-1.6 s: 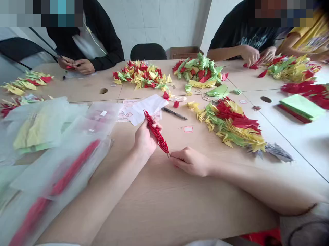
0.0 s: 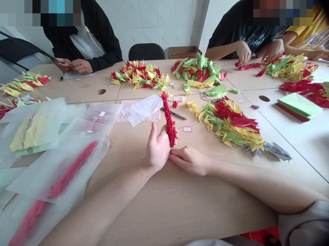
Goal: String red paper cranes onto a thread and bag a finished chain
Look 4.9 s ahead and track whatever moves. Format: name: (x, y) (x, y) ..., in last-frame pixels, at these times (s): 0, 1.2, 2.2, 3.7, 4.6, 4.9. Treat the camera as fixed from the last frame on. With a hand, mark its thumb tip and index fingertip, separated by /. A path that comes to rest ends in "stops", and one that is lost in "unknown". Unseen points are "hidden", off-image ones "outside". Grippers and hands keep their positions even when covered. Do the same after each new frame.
red paper crane chain: (169, 121) (179, 132) (177, 135) (180, 135) (185, 131) (185, 130)
left hand: (153, 122)/(177, 124) (170, 124)/(185, 139) (185, 136)/(185, 139) (188, 136)/(184, 146) (184, 135)/(187, 145) (184, 138)/(186, 144)
right hand: (171, 158)/(178, 165) (177, 155)/(178, 158) (182, 136)/(181, 140) (183, 142)/(184, 144) (185, 125)/(187, 128) (194, 114)/(196, 109)

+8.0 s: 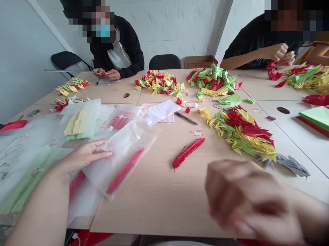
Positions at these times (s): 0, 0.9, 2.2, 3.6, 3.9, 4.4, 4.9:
red paper crane chain: (188, 152) (207, 145) (189, 149) (181, 153) (183, 154) (185, 154) (189, 153)
translucent plastic bag: (122, 157) (159, 158) (172, 160) stops
red paper crane chain: (125, 171) (152, 171) (162, 174) stops
left hand: (114, 152)/(112, 143) (160, 171)/(167, 152) (181, 151)/(181, 148) (176, 155)/(176, 153) (177, 155)/(179, 154) (177, 154)/(182, 155) (179, 155)/(184, 155)
right hand: (221, 222)/(209, 224) (214, 149)/(209, 144) (202, 153)/(196, 147) (191, 151)/(191, 153) (191, 149)/(192, 151) (194, 151)/(192, 153) (201, 148)/(200, 151)

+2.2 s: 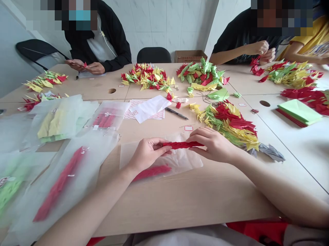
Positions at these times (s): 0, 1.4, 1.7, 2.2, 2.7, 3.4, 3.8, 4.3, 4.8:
red paper crane chain: (180, 145) (173, 149) (175, 150) (176, 149) (180, 148) (180, 150) stops
left hand: (172, 147)/(172, 144) (168, 151)/(168, 149) (169, 152)/(170, 150) (168, 151)/(173, 151) (170, 151)/(175, 151) (170, 153)/(177, 152) (170, 153)/(177, 152) (173, 154)/(176, 152) (173, 154)/(176, 152)
right hand: (192, 148)/(186, 142) (182, 146)/(182, 148) (182, 144)/(183, 146) (185, 146)/(183, 148) (192, 142)/(191, 146) (190, 146)/(187, 149) (191, 146)/(187, 149) (189, 147)/(185, 149) (192, 147)/(188, 149)

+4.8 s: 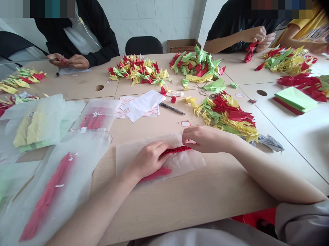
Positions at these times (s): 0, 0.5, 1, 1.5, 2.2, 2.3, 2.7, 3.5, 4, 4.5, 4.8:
red paper crane chain: (179, 149) (179, 150) (178, 146) (177, 145) (175, 146) (175, 146) (177, 145) (174, 144) (204, 136) (213, 141) (211, 143)
translucent plastic bag: (160, 159) (160, 159) (160, 159) (160, 159) (160, 159) (160, 159) (160, 159) (160, 159) (162, 163) (162, 161) (162, 166)
left hand: (171, 153)/(173, 150) (171, 153)/(173, 151) (170, 151)/(172, 149) (169, 150)/(170, 148) (169, 150)/(171, 149) (169, 150)/(171, 149) (168, 150)/(170, 149) (171, 150)/(170, 140) (170, 163)/(166, 136) (167, 154)/(169, 143) (172, 149)/(190, 141)
right hand: (190, 144)/(186, 147) (191, 145)/(187, 149) (190, 141)/(184, 144) (186, 139)/(183, 144) (185, 142)/(182, 146) (186, 143)/(183, 145) (191, 148)/(182, 140) (183, 147)/(177, 140) (212, 138)/(205, 134) (221, 143)/(215, 141) (219, 143)/(213, 141)

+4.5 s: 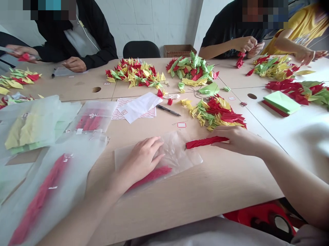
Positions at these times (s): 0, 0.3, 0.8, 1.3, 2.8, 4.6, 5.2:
red paper crane chain: (207, 141) (205, 143) (204, 143) (188, 147) (151, 151) (153, 149) (151, 147)
translucent plastic bag: (158, 160) (158, 164) (152, 174) (161, 158) (162, 155) (168, 154) (168, 154)
red paper crane chain: (148, 178) (148, 178) (138, 188) (153, 172) (153, 172) (156, 158) (152, 154)
left hand: (164, 154)/(165, 143) (168, 149)/(186, 141) (168, 142)/(170, 147) (151, 154)/(143, 138) (148, 162)/(128, 139) (141, 165)/(138, 142) (139, 161)/(139, 141)
right hand: (214, 142)/(209, 141) (213, 143)/(207, 141) (211, 144)/(206, 142) (197, 150)/(196, 148) (178, 158)/(166, 160) (181, 170)/(171, 165) (174, 172)/(157, 158)

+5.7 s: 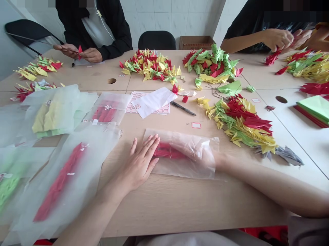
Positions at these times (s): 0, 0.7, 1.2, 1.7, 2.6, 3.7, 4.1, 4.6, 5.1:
red paper crane chain: (166, 147) (171, 150) stops
translucent plastic bag: (179, 154) (182, 154) (180, 152) (180, 152) (180, 152) (176, 156) (175, 155) (171, 155) (170, 154)
left hand: (157, 158)/(161, 139) (161, 161)/(166, 140) (171, 159)/(173, 137) (170, 158)/(173, 139) (167, 163)/(168, 141) (145, 149)/(146, 133) (156, 156)/(150, 135) (168, 175)/(169, 149) (168, 175)/(169, 149)
right hand: (179, 161)/(173, 150) (220, 145)/(210, 145) (181, 156)/(173, 143) (175, 159)/(171, 145) (168, 173)/(166, 146) (219, 154)/(210, 154) (214, 162)/(201, 155) (204, 171)/(190, 163) (200, 168)/(200, 165)

